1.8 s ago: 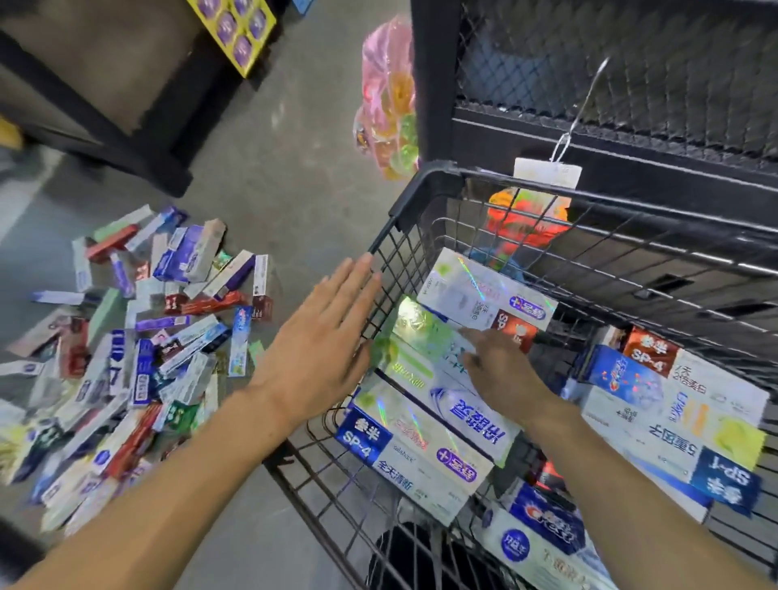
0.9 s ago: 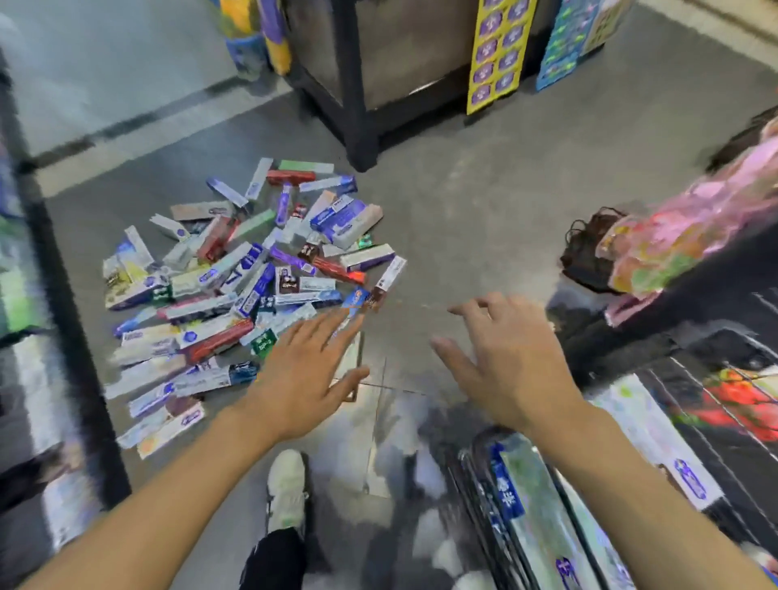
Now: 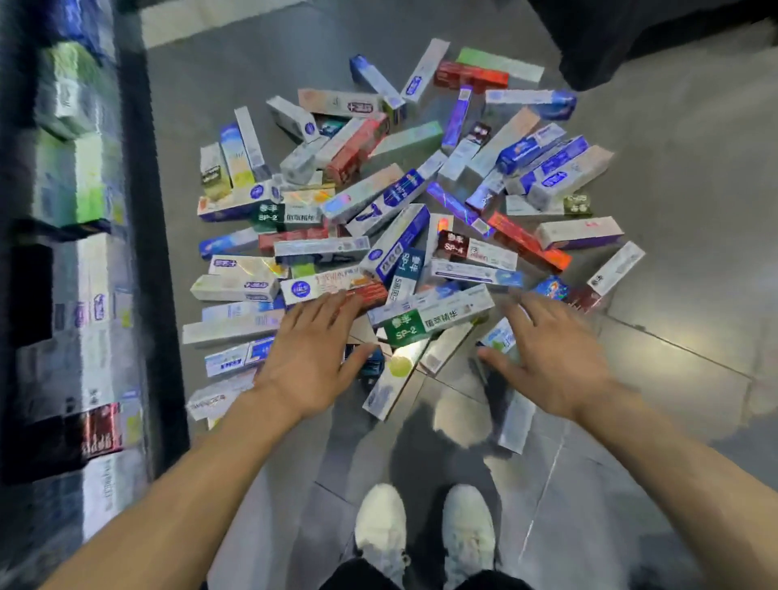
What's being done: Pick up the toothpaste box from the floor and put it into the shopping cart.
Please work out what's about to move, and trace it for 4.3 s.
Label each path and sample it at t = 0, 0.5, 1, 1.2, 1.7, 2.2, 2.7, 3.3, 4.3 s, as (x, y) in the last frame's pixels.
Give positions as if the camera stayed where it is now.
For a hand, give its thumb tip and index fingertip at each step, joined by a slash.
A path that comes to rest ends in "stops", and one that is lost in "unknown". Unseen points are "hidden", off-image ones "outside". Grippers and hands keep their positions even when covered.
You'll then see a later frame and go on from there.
blue and white SP-1 toothpaste box: (330, 374) (330, 374) (325, 368) (325, 361) (344, 336) hidden hidden hidden hidden
green and white SP-2 toothpaste box: (438, 316) (438, 316) (441, 332) (437, 334) (419, 344) hidden hidden hidden hidden
left hand: (372, 339)/(352, 298) (365, 362)/(352, 328) (354, 374)/(349, 341) (355, 363)/(344, 328) (376, 304)/(347, 287) unknown
right hand: (477, 348)/(502, 308) (425, 346)/(430, 312) (431, 350)/(438, 319) (426, 348)/(441, 318) (393, 328)/(422, 306) unknown

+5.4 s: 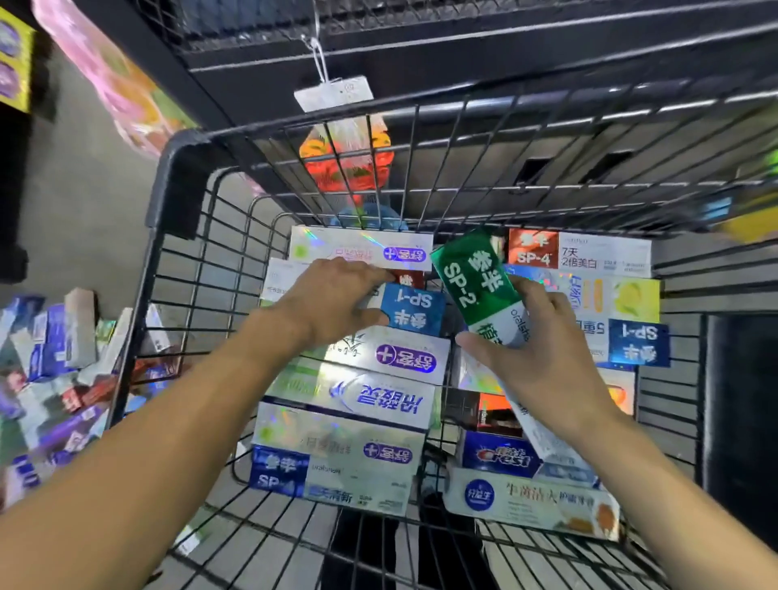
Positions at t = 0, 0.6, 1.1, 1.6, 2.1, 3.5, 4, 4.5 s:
green and white SP-2 toothpaste box: (515, 353) (393, 257) (357, 249) (358, 250) (270, 253) hidden hidden hidden
left hand: (387, 315)/(391, 272) (225, 243)/(196, 169) (214, 247)/(178, 163) (213, 246)/(179, 165) (170, 265)/(147, 204) (50, 581)/(33, 571) (165, 496)/(145, 490) (174, 496)/(151, 491)
right hand: (463, 336)/(490, 281) (366, 283)/(383, 219) (330, 272)/(331, 215) (323, 260)/(334, 212) (246, 254)/(268, 175) (102, 518)/(101, 478) (201, 440)/(195, 411) (210, 432)/(223, 421)

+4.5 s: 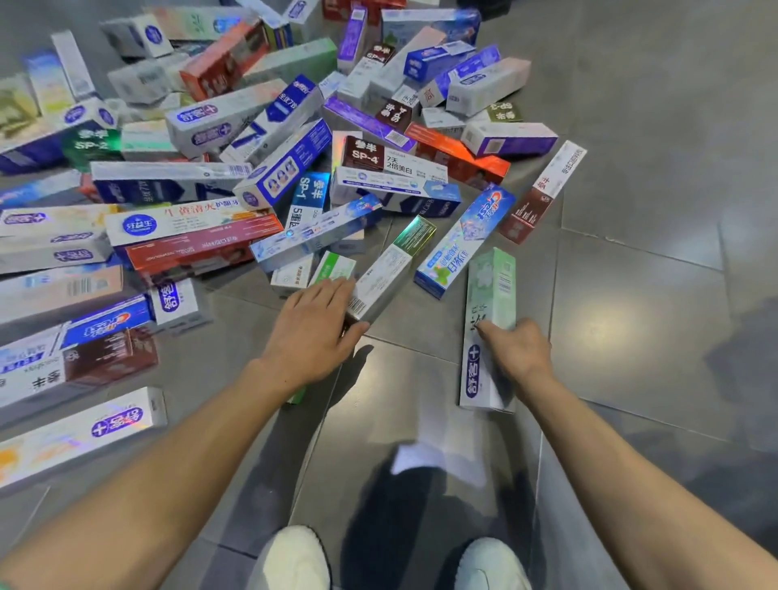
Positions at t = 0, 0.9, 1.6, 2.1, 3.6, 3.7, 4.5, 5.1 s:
white toothpaste box with green stripe and lime picture: (316, 322) (314, 325) (334, 268) outside hidden hidden hidden hidden
pale green tea toothpaste box with purple logo: (489, 328) (411, 321) (414, 267) outside hidden hidden hidden hidden
left hand: (367, 318)/(352, 275) (322, 349)/(287, 344) (351, 255)/(329, 272) outside unknown
right hand: (480, 323)/(495, 334) (424, 333)/(402, 324) (405, 248)/(399, 259) outside unknown

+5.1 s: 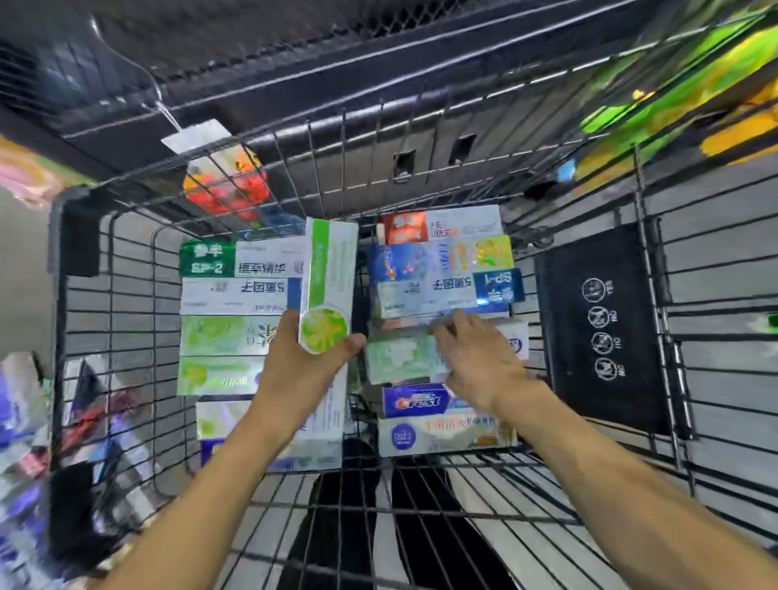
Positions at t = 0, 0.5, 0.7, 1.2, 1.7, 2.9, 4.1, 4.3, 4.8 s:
white toothpaste box with green stripe and lime picture: (326, 330) (354, 335) (396, 353) (457, 374) (451, 371) hidden hidden hidden hidden
pale green tea toothpaste box with purple logo: (444, 353) (450, 331) (456, 331) (456, 331) (456, 331) hidden hidden hidden hidden
left hand: (357, 335)/(331, 323) (387, 348)/(357, 318) (415, 382)/(410, 322) (458, 390)/(462, 341) (437, 399)/(432, 350) unknown
right hand: (448, 373)/(432, 324) (462, 362)/(463, 320) (480, 335)/(491, 298) (548, 300)/(547, 267) (529, 319)/(533, 280) unknown

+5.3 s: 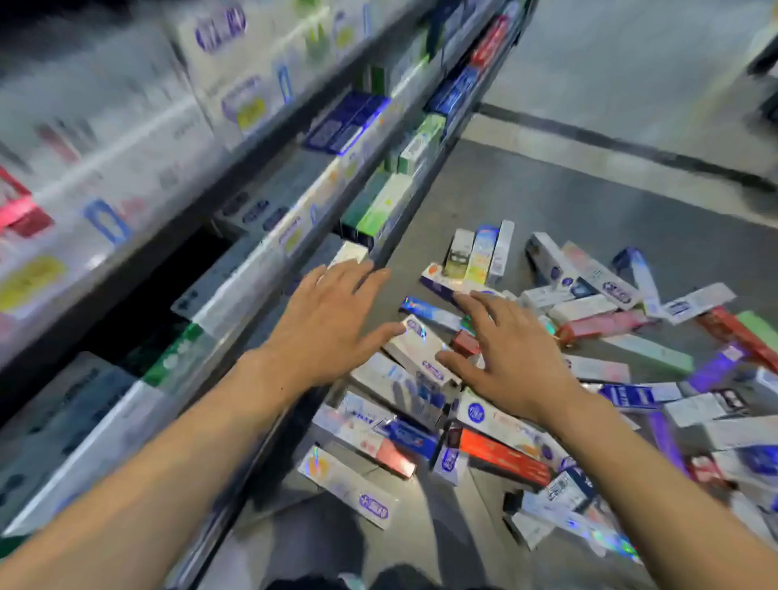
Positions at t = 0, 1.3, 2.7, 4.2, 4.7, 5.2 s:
white toothpaste box with orange fruit picture: (348, 487) (348, 487) (342, 480) (737, 6) hidden hidden
maroon and white SP-1 toothpaste box: (363, 442) (361, 441) (446, 476) outside hidden hidden
left hand: (401, 323)/(380, 268) (306, 485)/(297, 441) (361, 507)/(378, 477) outside/(631, 22) unknown
right hand: (438, 348)/(458, 298) (356, 465)/(369, 438) (442, 473)/(454, 465) outside unknown

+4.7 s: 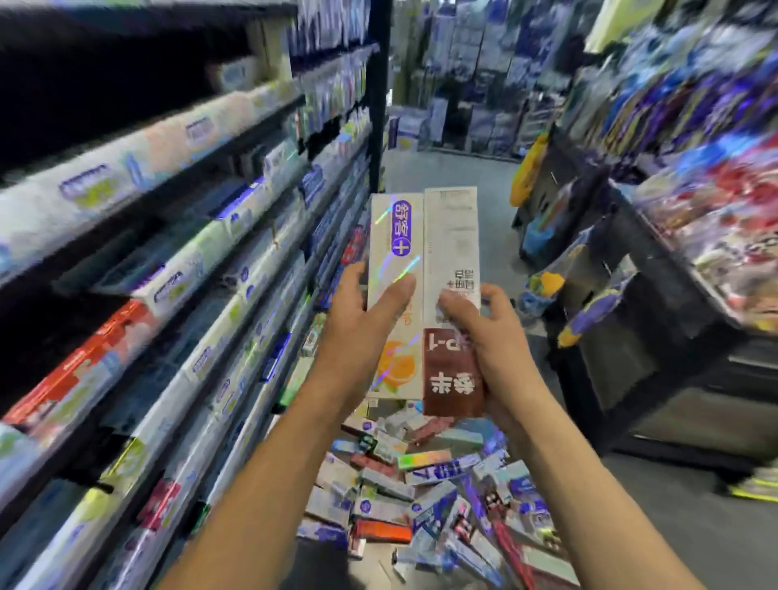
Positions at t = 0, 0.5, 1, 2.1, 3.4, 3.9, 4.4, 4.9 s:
white toothpaste box with orange fruit picture: (395, 296) (582, 376) hidden hidden hidden hidden hidden hidden
maroon and white SP-1 toothpaste box: (452, 302) (736, 490) hidden hidden hidden hidden hidden hidden
left hand: (412, 281)/(400, 267) (632, 347)/(603, 311) unknown
right hand: (438, 300)/(449, 293) (689, 440)/(697, 409) unknown

